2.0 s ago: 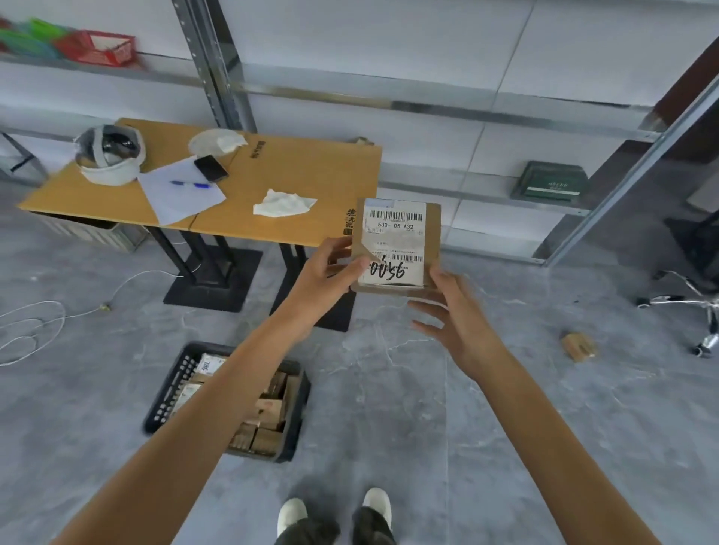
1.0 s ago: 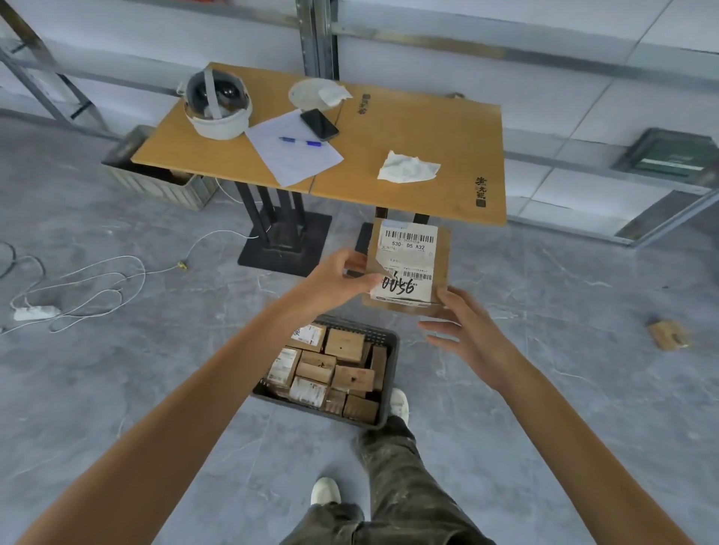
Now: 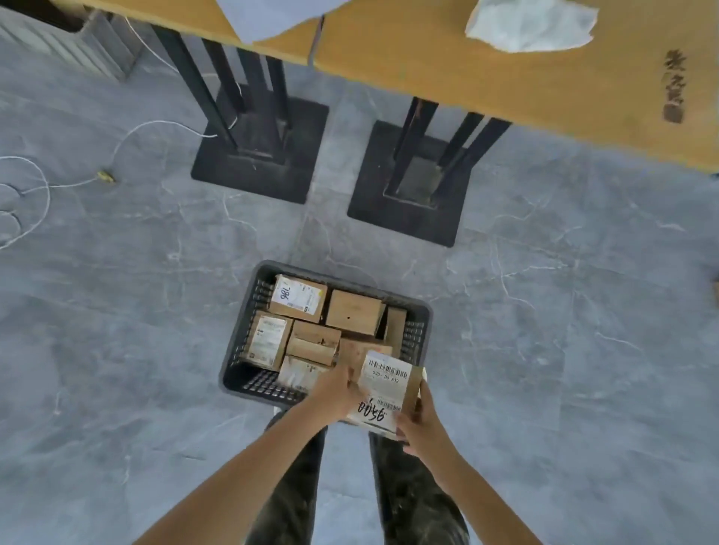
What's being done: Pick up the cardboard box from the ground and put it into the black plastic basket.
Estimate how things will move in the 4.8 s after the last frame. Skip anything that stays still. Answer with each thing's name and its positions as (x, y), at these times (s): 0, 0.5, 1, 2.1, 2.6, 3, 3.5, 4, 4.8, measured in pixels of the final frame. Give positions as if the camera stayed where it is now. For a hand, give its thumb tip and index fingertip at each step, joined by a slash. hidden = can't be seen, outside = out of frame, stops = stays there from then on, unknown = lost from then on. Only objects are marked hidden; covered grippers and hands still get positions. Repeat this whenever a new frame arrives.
cardboard box with label marked 9500: (384, 393) (361, 377) (359, 384) hidden hidden hidden hidden hidden hidden
left hand: (366, 386)/(364, 374) (352, 373)/(346, 372) (341, 387)/(343, 366) unknown
right hand: (392, 411)/(415, 374) (371, 381)/(374, 381) (366, 403)/(369, 377) unknown

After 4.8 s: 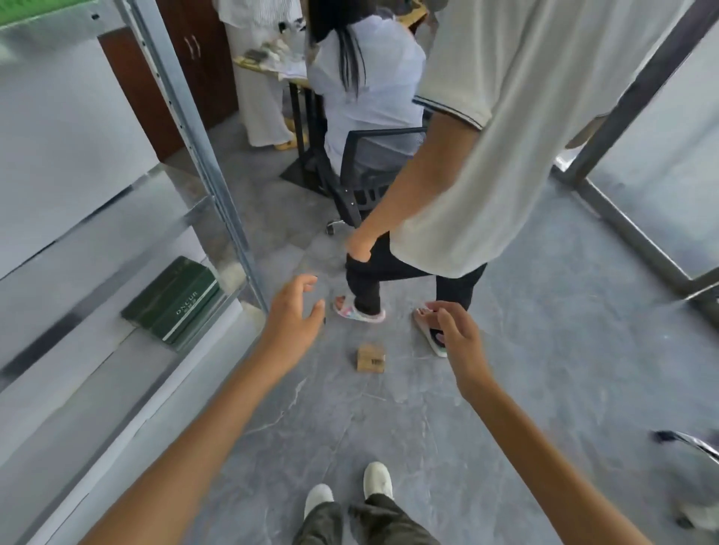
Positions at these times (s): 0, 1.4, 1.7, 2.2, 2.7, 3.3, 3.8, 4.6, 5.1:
small taped cardboard box with white barcode label: (371, 358) (370, 355) (379, 303) (428, 107) (488, 186) outside outside hidden hidden
left hand: (322, 299)/(317, 278) (365, 365)/(361, 360) (368, 307)/(362, 296) (406, 132)/(391, 88) (470, 186)/(425, 191) unknown
right hand: (441, 311)/(426, 307) (380, 355)/(382, 352) (395, 309)/(394, 299) (462, 131)/(470, 94) (597, 180)/(593, 118) unknown

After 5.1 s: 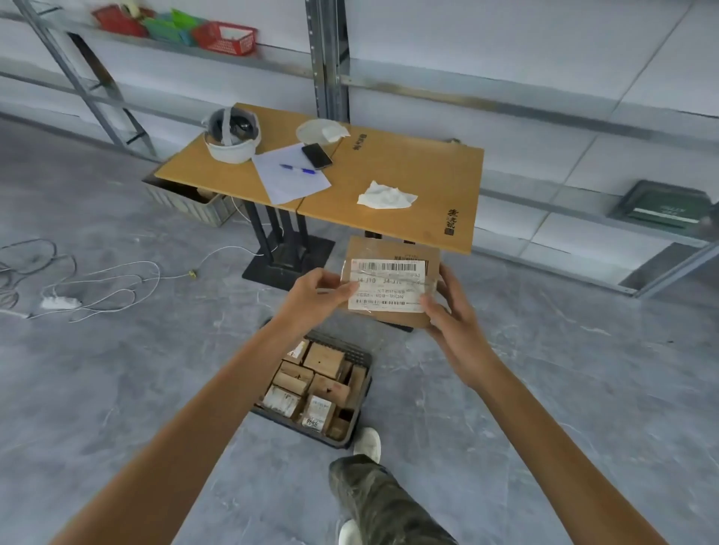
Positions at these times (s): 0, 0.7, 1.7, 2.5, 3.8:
small taped cardboard box with white barcode label: (390, 282) (356, 271) (341, 369) (347, 363) (350, 368)
left hand: (357, 285)/(345, 285) (335, 264)/(333, 263) (329, 365)/(328, 359) (330, 373)/(333, 368) (309, 375)/(325, 360)
right hand: (418, 298)/(429, 262) (367, 275)/(383, 267) (341, 381)/(354, 370) (339, 370)/(351, 349) (351, 383)/(338, 360)

